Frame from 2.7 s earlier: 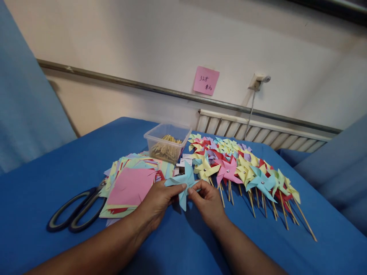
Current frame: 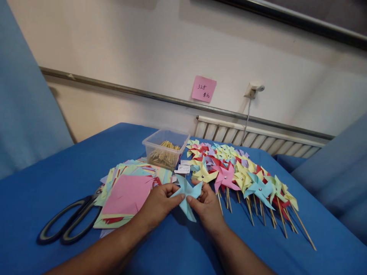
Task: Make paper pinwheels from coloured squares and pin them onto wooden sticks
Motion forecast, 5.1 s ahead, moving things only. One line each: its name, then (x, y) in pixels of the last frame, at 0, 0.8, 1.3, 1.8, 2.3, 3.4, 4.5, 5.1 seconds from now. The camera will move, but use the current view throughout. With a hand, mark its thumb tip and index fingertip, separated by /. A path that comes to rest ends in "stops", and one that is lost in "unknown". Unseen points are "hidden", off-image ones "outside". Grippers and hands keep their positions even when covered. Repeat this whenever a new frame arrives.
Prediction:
light blue paper pinwheel: (186, 195) (159, 167) (162, 169) (160, 170) (162, 171) (164, 172) stops
small white box of pins: (175, 179) (175, 179) (175, 179) (175, 185) (176, 190) (175, 189) (172, 197) (172, 198)
left hand: (188, 196)/(184, 199) (163, 168)/(159, 170) (164, 171)/(160, 174) (164, 171)/(160, 174) (164, 172)/(161, 176) (167, 174)/(163, 176) stops
right hand: (187, 196)/(193, 184) (187, 194)/(189, 191) (183, 200)/(178, 196) (183, 193)/(178, 189) (186, 199)/(177, 192) (183, 190)/(181, 185) (187, 195)/(182, 191) (186, 197)/(183, 195)

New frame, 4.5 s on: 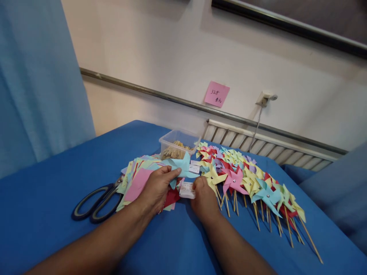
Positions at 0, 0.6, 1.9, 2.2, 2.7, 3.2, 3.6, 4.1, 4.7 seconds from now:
small white box of pins: (187, 190) (188, 191) (191, 183) stops
right hand: (197, 192)/(193, 187) (196, 194)/(193, 191) (194, 182)/(194, 182) (197, 180)/(200, 177) (189, 194)/(185, 196) (188, 193)/(185, 195) (187, 195)/(184, 197) (187, 194)/(185, 196) (186, 194)/(182, 192)

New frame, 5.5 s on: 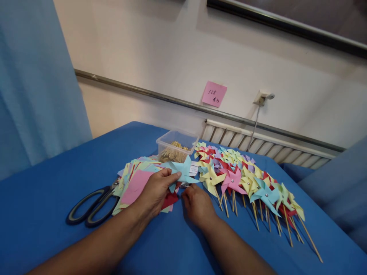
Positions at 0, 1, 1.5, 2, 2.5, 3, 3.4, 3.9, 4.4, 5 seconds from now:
light blue paper pinwheel: (182, 172) (183, 172) (182, 172) (183, 172) (183, 173) (183, 173) (183, 173) (184, 174) (188, 179) (194, 186)
small metal pin: hidden hidden hidden hidden hidden hidden hidden hidden (194, 201) (199, 192)
left hand: (183, 173)/(179, 178) (183, 173)/(180, 178) (184, 173)/(179, 178) (184, 174)/(180, 178) (185, 175)/(180, 179) (185, 175)/(181, 178) (185, 174)/(180, 178) (184, 174)/(180, 180) (188, 180)/(183, 186) (197, 190)/(192, 198)
right hand: (186, 195)/(183, 196) (188, 200)/(185, 203) (191, 197)/(188, 198) (186, 198)/(184, 201) (186, 198)/(183, 199) (185, 197)/(183, 199) (190, 198)/(186, 199) (191, 197)/(186, 199) (194, 206)/(194, 206) (199, 193)/(198, 194)

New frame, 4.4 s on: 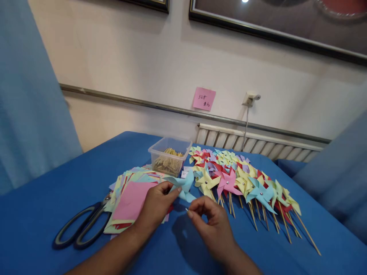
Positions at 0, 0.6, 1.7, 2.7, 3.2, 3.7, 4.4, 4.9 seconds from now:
light blue paper pinwheel: (182, 187) (189, 194) (189, 195) (193, 197) (192, 198) (192, 197) (193, 195) (196, 186)
small metal pin: (187, 210) (192, 200) (192, 199) hidden hidden hidden hidden hidden
left hand: (183, 188)/(177, 194) (191, 198)/(188, 206) (191, 202)/(194, 200) (189, 202)/(193, 199) (188, 203)/(194, 196) (190, 201)/(191, 201) (192, 195)/(190, 201) (193, 186)/(195, 194)
right hand: (189, 214)/(189, 215) (194, 200)/(193, 202) (193, 201)/(195, 203) (191, 201)/(191, 193) (190, 201)/(189, 193) (191, 199)/(190, 192) (192, 197)/(191, 191) (202, 198)/(196, 194)

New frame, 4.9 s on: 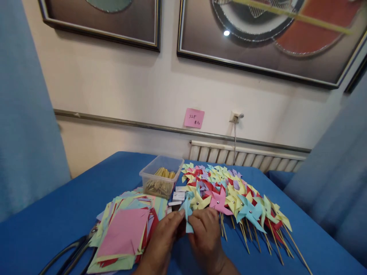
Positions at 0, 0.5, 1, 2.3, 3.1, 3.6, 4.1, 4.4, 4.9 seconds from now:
light blue paper pinwheel: (187, 213) (174, 217) (174, 214) (187, 229) (186, 228) (178, 224) (175, 210) stops
wooden stick: hidden hidden hidden hidden hidden (187, 202) (181, 221) stops
left hand: (184, 214)/(186, 221) (179, 218)/(180, 217) (177, 212)/(176, 214) (186, 233)/(188, 225) (189, 231)/(186, 228) (184, 221)/(182, 218) (180, 210)/(176, 211) stops
right hand: (193, 225)/(188, 221) (186, 225)/(176, 220) (188, 230)/(178, 221) unknown

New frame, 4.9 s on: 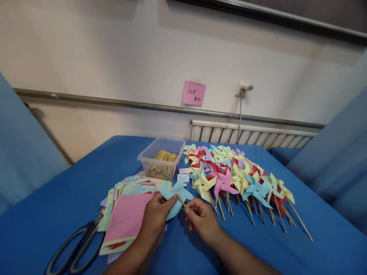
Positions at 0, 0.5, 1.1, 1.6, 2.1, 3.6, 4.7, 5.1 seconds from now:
left hand: (181, 194)/(178, 194) (181, 194)/(178, 193) (181, 193)/(177, 193) (181, 193)/(178, 193) (181, 194)/(179, 197) (181, 194)/(179, 200) (181, 194)/(179, 201) (182, 196)/(179, 197)

